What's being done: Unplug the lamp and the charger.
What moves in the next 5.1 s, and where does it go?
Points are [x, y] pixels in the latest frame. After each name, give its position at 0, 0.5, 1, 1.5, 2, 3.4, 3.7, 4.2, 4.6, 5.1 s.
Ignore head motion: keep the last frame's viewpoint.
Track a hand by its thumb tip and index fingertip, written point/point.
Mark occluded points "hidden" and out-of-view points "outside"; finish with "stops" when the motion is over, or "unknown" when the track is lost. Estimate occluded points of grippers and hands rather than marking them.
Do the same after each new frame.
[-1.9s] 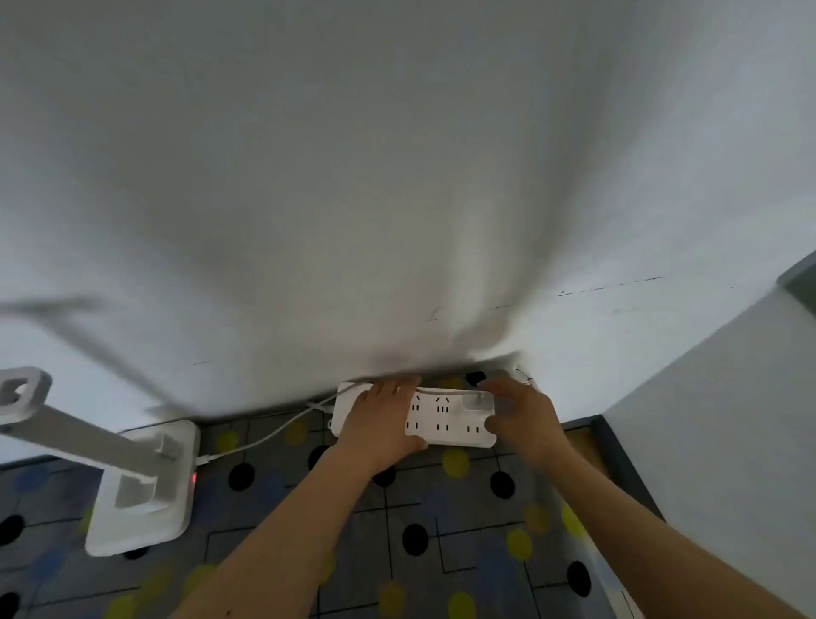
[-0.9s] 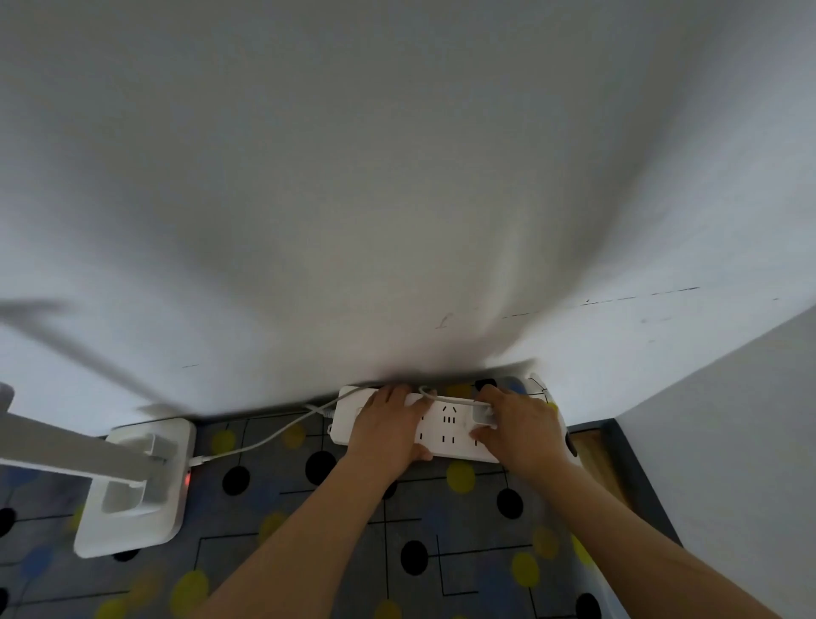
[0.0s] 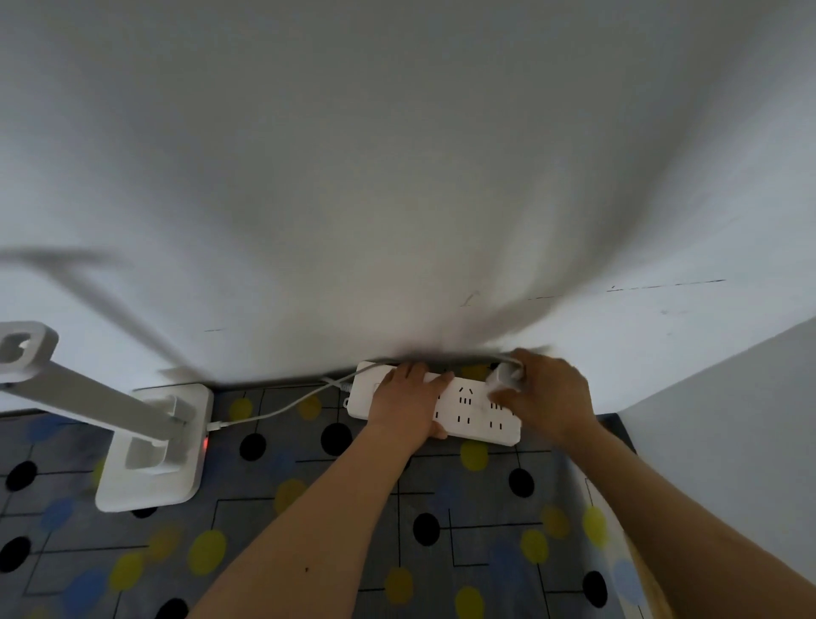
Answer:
white charger with cable: [502, 379] [473, 390] [337, 520] [336, 543] [277, 529] [298, 506] [289, 506] [237, 518] [270, 524] [216, 566]
left hand: [443, 428]/[448, 363] [425, 403]/[424, 370] [308, 440]/[312, 431] [277, 467]/[287, 458] [182, 459]/[151, 475] [191, 472]/[162, 399] [191, 472]/[160, 397] [189, 488]/[133, 398] [162, 502]/[110, 435] [37, 501]/[22, 461]
right hand: [489, 388]/[501, 371] [453, 407]/[470, 377] [309, 543]/[337, 513] [316, 548]/[345, 522] [288, 457]/[314, 475] [255, 434]/[219, 406] [246, 438]/[233, 424] [195, 521]/[185, 519] [224, 586]/[207, 583] [202, 538]/[183, 527]

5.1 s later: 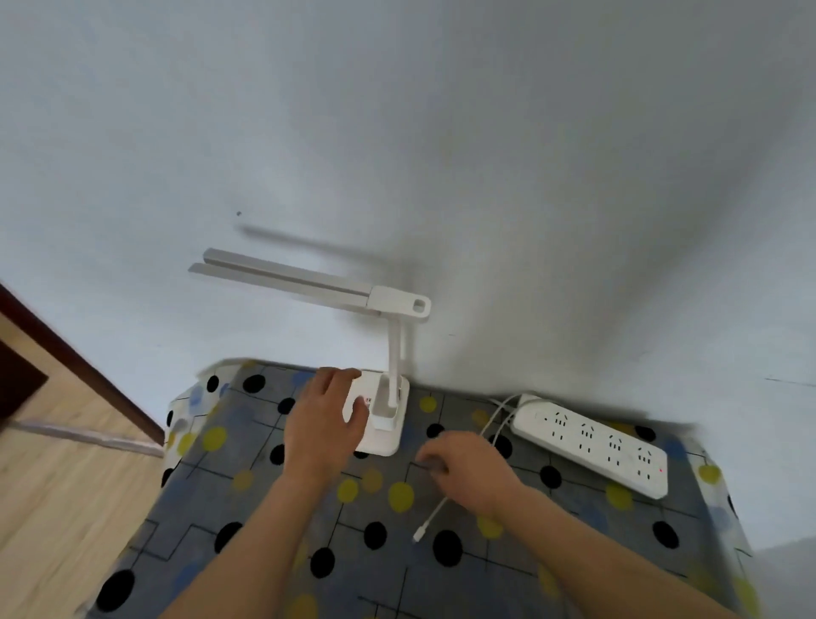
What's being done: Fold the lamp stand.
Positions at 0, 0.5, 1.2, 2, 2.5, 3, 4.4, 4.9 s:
left hand: [358, 402]/[357, 376] [322, 294]/[321, 277] [305, 284]/[301, 277] [320, 315]/[323, 306] [343, 335]/[353, 331] [365, 346]/[383, 345] [362, 391]/[350, 385] [487, 420]/[489, 424]
right hand: [435, 463]/[416, 455] [378, 352]/[394, 344] [384, 353]/[383, 345] [385, 353]/[385, 342] [387, 352]/[388, 337] [390, 356]/[389, 339] [518, 419]/[507, 416] [547, 435]/[536, 431]

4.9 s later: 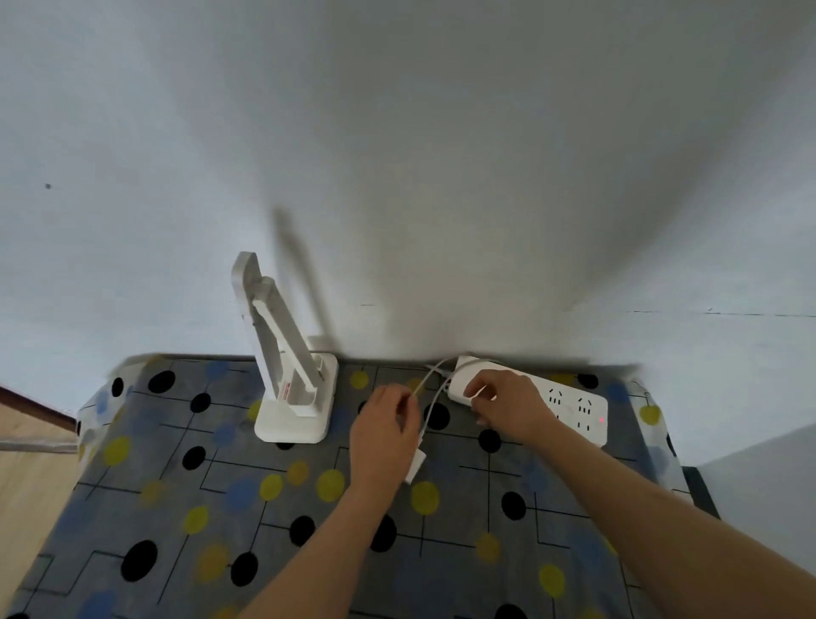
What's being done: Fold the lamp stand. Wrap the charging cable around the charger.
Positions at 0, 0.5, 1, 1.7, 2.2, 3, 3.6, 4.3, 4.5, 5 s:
white charger with cable: [416, 465] [415, 429] [431, 442] [400, 362] [422, 350] [446, 288] [424, 295] [411, 360] [416, 366] [433, 365]
left hand: [411, 397]/[413, 401] [432, 413]/[424, 391] [452, 384]/[457, 387] [442, 287]/[446, 292] [451, 248]/[473, 263] [456, 187]/[471, 234] [441, 192]/[466, 234] [498, 268]/[476, 244] [499, 285]/[472, 246] [495, 249]/[500, 274]
right hand: [480, 403]/[468, 400] [502, 408]/[489, 405] [498, 373]/[478, 341] [488, 253]/[498, 281] [447, 152]/[448, 186] [500, 300]/[487, 287] [496, 312]/[503, 322] [528, 173]/[537, 195] [509, 153]/[527, 155] [495, 144]/[512, 133]

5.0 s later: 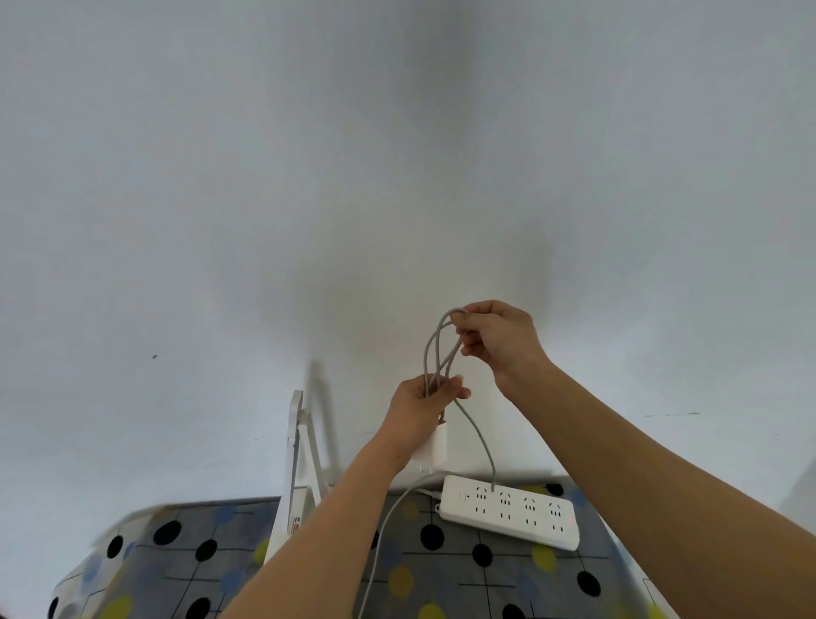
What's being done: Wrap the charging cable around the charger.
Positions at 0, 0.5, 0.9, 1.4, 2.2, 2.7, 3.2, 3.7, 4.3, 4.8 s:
white charger with cable: [432, 444] [427, 418] [425, 401] [417, 425] [422, 445] [423, 440] [422, 426] [414, 438] [425, 451] [437, 444]
left hand: [458, 374]/[464, 391] [428, 350]/[439, 374] [423, 339]/[435, 357] [446, 365]/[449, 373] [468, 401]/[461, 405] [442, 370]/[451, 393] [443, 366]/[435, 376] [442, 372]/[437, 386] [476, 394]/[472, 406] [461, 385]/[462, 400]
right hand: [451, 321]/[458, 316] [471, 406]/[462, 394] [451, 438]/[459, 451] [492, 387]/[515, 413] [470, 339]/[465, 340] [456, 402]/[455, 382] [468, 471]/[471, 471] [480, 410]/[499, 426] [475, 351]/[478, 330] [474, 329]/[476, 326]

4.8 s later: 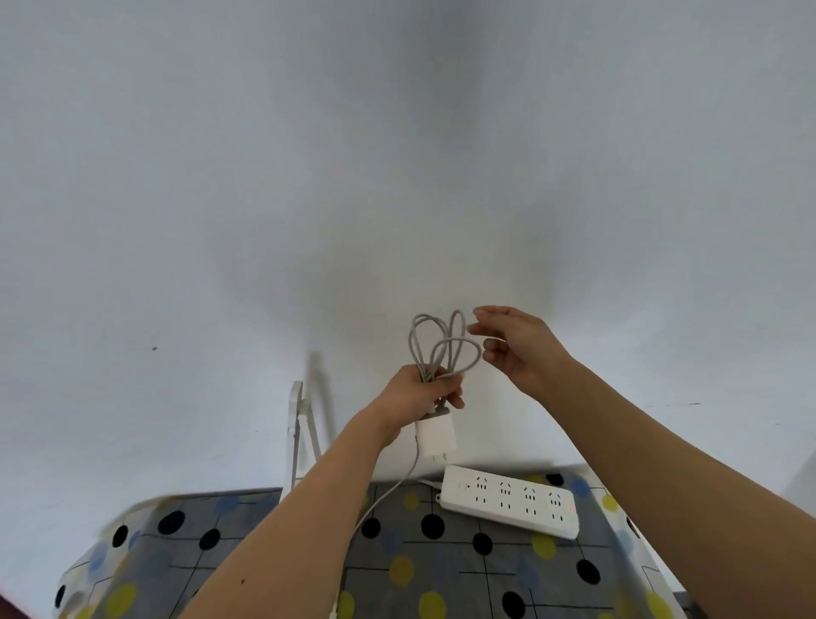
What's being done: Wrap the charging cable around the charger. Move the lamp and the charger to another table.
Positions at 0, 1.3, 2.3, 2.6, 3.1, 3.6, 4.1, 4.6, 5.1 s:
white folding desk lamp: [301, 444] [301, 444] [301, 444] [301, 444] [301, 444] [301, 444] [301, 444] [301, 444] [175, 426]
white charger with cable: [436, 433] [403, 425] [419, 439] [414, 414] [410, 406] [405, 445] [385, 451] [270, 454] [249, 491]
left hand: [459, 375]/[460, 389] [443, 368]/[440, 366] [448, 373]/[452, 386] [428, 352]/[426, 364] [420, 343]/[416, 355] [451, 405]/[441, 395] [411, 379]/[400, 392] [252, 378]/[254, 389] [247, 419]/[247, 427]
right hand: [473, 319]/[474, 315] [475, 388]/[512, 424] [467, 333]/[462, 347] [467, 453]/[444, 432] [431, 475]/[424, 467] [466, 399]/[471, 385] [453, 369]/[449, 320] [356, 419]/[348, 400] [303, 459]/[304, 438]

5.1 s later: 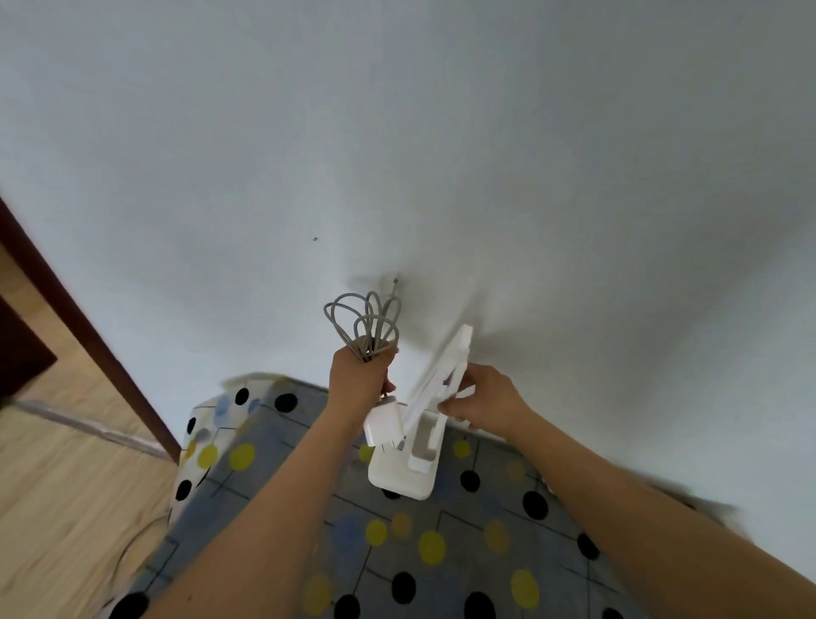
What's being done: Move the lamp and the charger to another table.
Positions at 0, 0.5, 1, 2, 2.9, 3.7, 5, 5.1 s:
white folding desk lamp: [437, 398] [441, 404] [548, 445] hidden hidden hidden hidden hidden
white charger with cable: [384, 422] [384, 434] [474, 442] outside hidden hidden hidden hidden
left hand: [391, 347]/[392, 356] [391, 359]/[390, 375] [489, 366]/[492, 375] unknown
right hand: [439, 407]/[440, 383] [439, 414]/[444, 399] [527, 440]/[539, 435] unknown

